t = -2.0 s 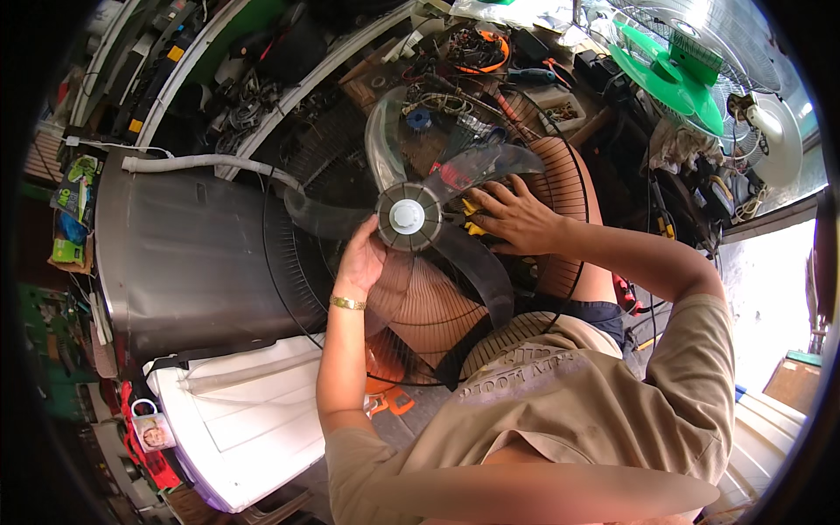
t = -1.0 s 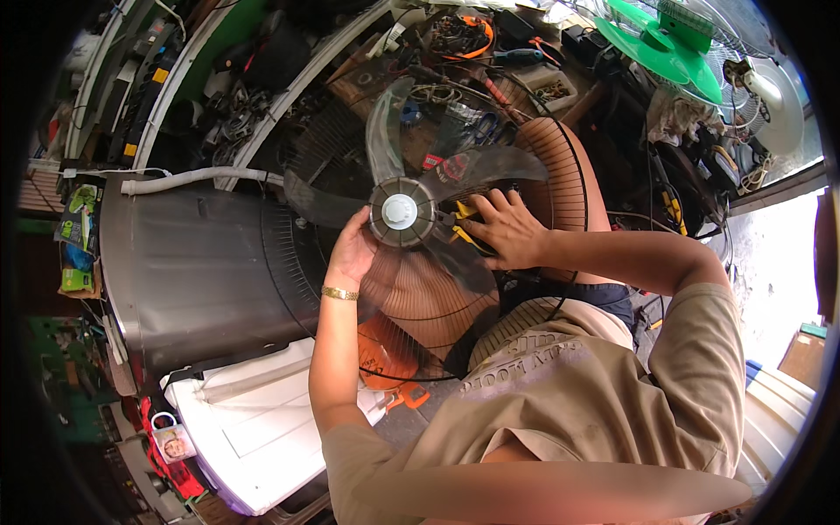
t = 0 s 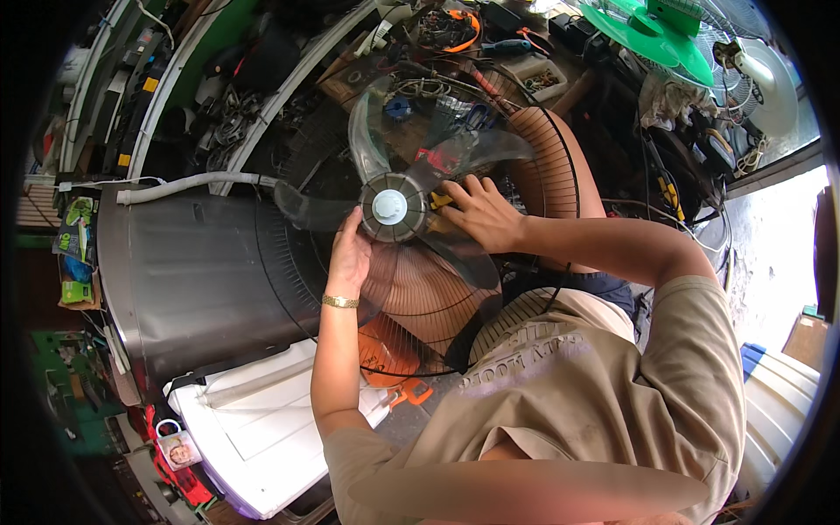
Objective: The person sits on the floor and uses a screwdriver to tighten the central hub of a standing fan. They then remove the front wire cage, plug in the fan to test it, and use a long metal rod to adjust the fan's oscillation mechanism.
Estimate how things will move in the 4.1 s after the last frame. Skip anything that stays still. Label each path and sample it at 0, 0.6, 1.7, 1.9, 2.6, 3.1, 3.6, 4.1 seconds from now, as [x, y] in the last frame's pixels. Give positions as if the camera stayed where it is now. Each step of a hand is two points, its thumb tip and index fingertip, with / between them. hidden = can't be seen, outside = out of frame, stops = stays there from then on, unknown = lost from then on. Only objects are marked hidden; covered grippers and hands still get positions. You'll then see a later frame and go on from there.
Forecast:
yellow-handled pliers: [442, 211] [445, 216] [441, 208] [444, 206] [432, 207] [427, 197] stops
left hand: [357, 208]/[372, 199] [351, 205]/[372, 200] [358, 215]/[374, 202] [358, 216]/[373, 203] [350, 214]/[366, 205] [344, 219]/[359, 211] [341, 244]/[329, 240] [398, 201]/[390, 198]
right hand: [462, 244]/[448, 210] [472, 256]/[457, 192] [464, 224]/[444, 183] [469, 228]/[447, 186] [454, 217]/[440, 192] [446, 202]/[434, 181] stops

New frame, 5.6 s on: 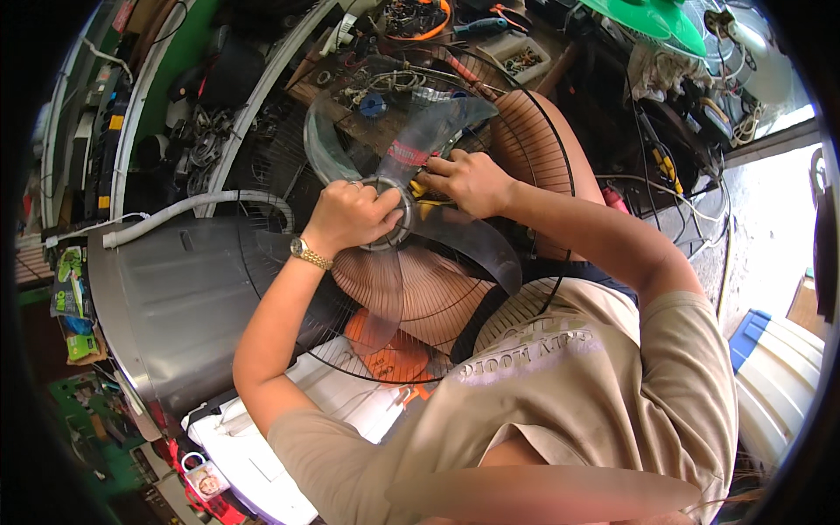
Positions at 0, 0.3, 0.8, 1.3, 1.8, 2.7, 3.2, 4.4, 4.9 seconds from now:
yellow-handled pliers: [424, 196] [427, 197] [427, 197] [427, 192] [426, 186] [432, 188] [432, 188] [444, 198] [447, 221]
left hand: [390, 208]/[380, 203] [393, 199]/[381, 191] [403, 206]/[367, 201] [391, 211]/[368, 198] [385, 191]/[368, 198] [393, 199]/[386, 193] [369, 281]/[367, 277] [477, 272]/[461, 252] [431, 253]/[475, 241]
right hand: [444, 212]/[422, 176] [448, 210]/[426, 176] [445, 211]/[427, 176] [439, 206]/[426, 173] [437, 203]/[429, 170] [438, 201]/[427, 169] [443, 204]/[427, 170] [472, 219]/[439, 175] [471, 230]/[440, 204]

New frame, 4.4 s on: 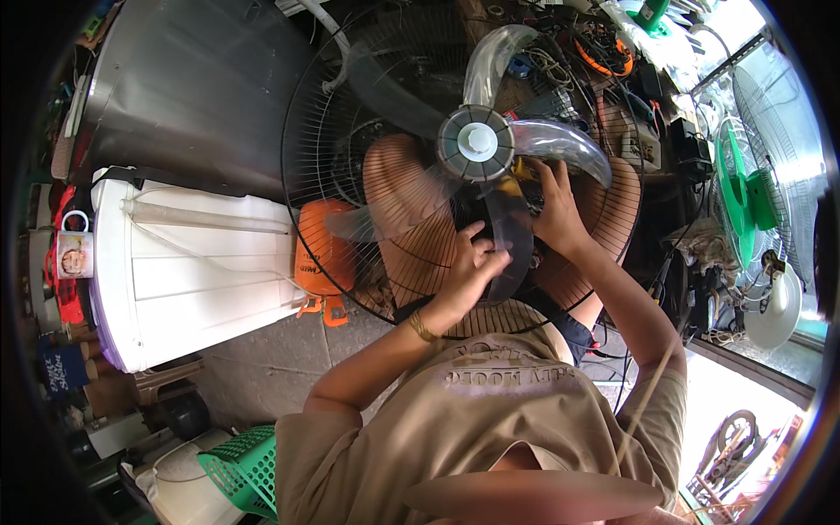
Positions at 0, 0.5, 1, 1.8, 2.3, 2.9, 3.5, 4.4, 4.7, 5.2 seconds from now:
fan head with clear blades and black wire cage: [475, 143] [474, 143] [472, 145] [471, 147] [475, 147] [469, 141] [469, 141] [456, 143] [444, 141] [439, 142]
yellow-handled pliers: [517, 177] [506, 195] [496, 199] [489, 202] [490, 198] [483, 197] [486, 199] [450, 205] [431, 205] [428, 206]
left hand: [500, 252]/[491, 227] [470, 206]/[503, 229] [469, 196]/[526, 215] [491, 210]/[511, 226] [493, 207]/[512, 224] [498, 205]/[517, 220] [497, 207]/[518, 221] [424, 181]/[468, 232] [413, 176]/[447, 230] [412, 184]/[446, 226]
right hand: [519, 211]/[532, 159] [516, 218]/[516, 179] [530, 219]/[514, 182] [461, 171]/[459, 128] [456, 152]/[473, 132] [443, 131]/[484, 136] [463, 138]/[488, 128] [595, 230]/[602, 223] [645, 230]/[645, 231] [648, 229]/[647, 231]

